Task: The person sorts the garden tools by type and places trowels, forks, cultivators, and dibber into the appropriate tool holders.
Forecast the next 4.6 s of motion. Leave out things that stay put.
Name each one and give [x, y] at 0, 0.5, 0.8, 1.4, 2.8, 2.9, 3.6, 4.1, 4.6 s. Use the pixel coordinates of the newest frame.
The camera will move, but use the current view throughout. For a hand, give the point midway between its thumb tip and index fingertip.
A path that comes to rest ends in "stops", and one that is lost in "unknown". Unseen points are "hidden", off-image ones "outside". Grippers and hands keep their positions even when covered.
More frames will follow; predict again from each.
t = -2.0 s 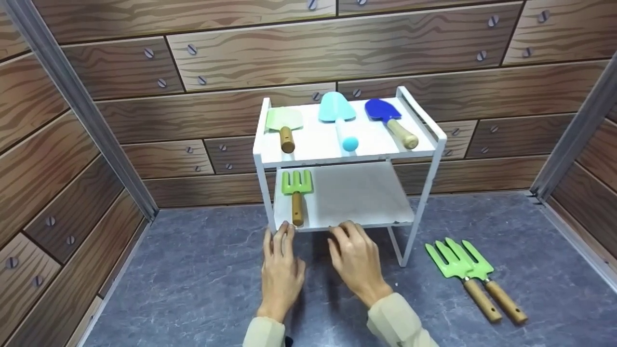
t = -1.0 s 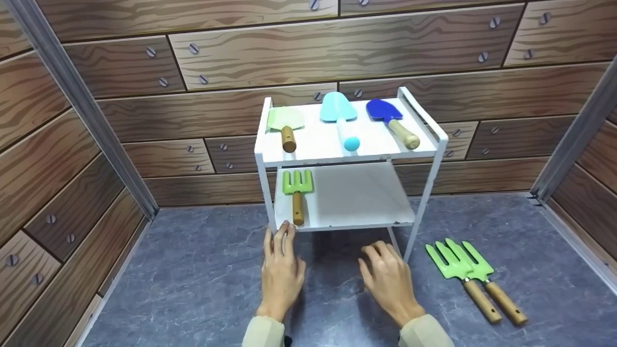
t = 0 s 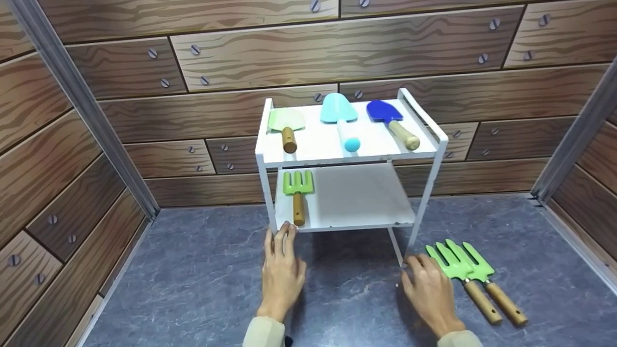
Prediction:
right hand: [410, 267] [430, 273] [439, 276] [463, 284] [475, 293] [475, 293] [477, 291] [476, 286] [473, 281]

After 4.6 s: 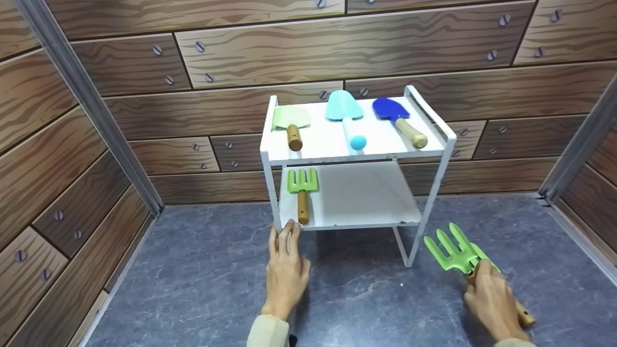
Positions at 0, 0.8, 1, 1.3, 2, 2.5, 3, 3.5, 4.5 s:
green garden fork with wooden handle: [468, 271] [450, 264] [445, 263] [438, 260] [426, 256] [417, 252] [404, 242] [396, 233] [359, 208]
right hand: [479, 282] [460, 272] [456, 271] [449, 270] [437, 266] [428, 263] [417, 253] [415, 243] [377, 240]

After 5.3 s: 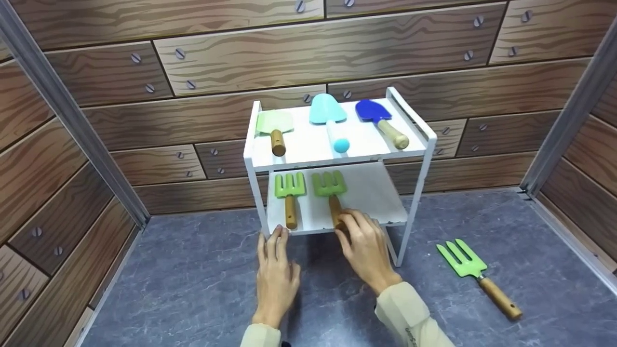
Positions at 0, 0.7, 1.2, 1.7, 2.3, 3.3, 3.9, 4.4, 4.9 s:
right hand: [344, 227] [347, 225] [366, 235] [388, 248] [406, 254] [436, 267] [467, 276] unknown

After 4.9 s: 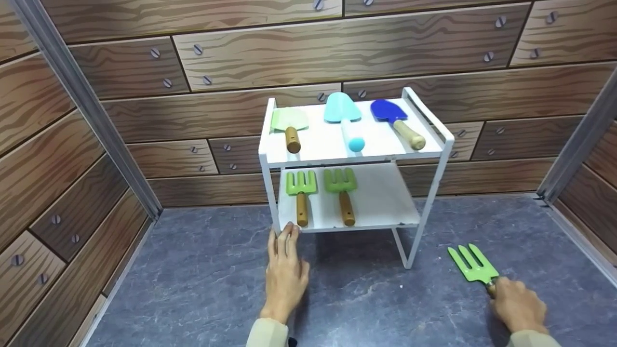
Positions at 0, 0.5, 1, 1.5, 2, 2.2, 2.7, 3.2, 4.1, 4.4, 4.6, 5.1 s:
green garden fork with wooden handle: [485, 281] [482, 280] [476, 276] [470, 275] [465, 272] [463, 270] [459, 267] [449, 262] [429, 259] [423, 254] [420, 250] [413, 239]

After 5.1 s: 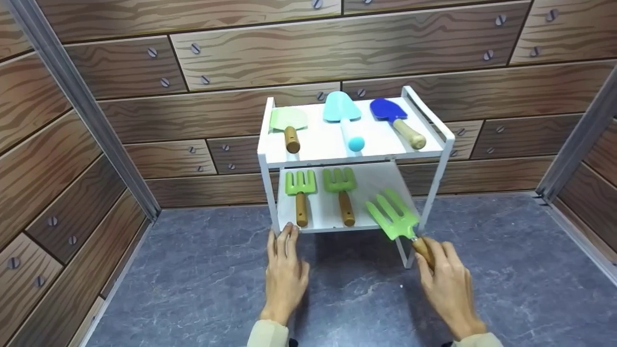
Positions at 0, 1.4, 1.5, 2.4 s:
green garden fork with wooden handle: [414, 239] [388, 202] [387, 199] [384, 193]
right hand: [428, 248] [404, 233] [404, 230] [402, 220]

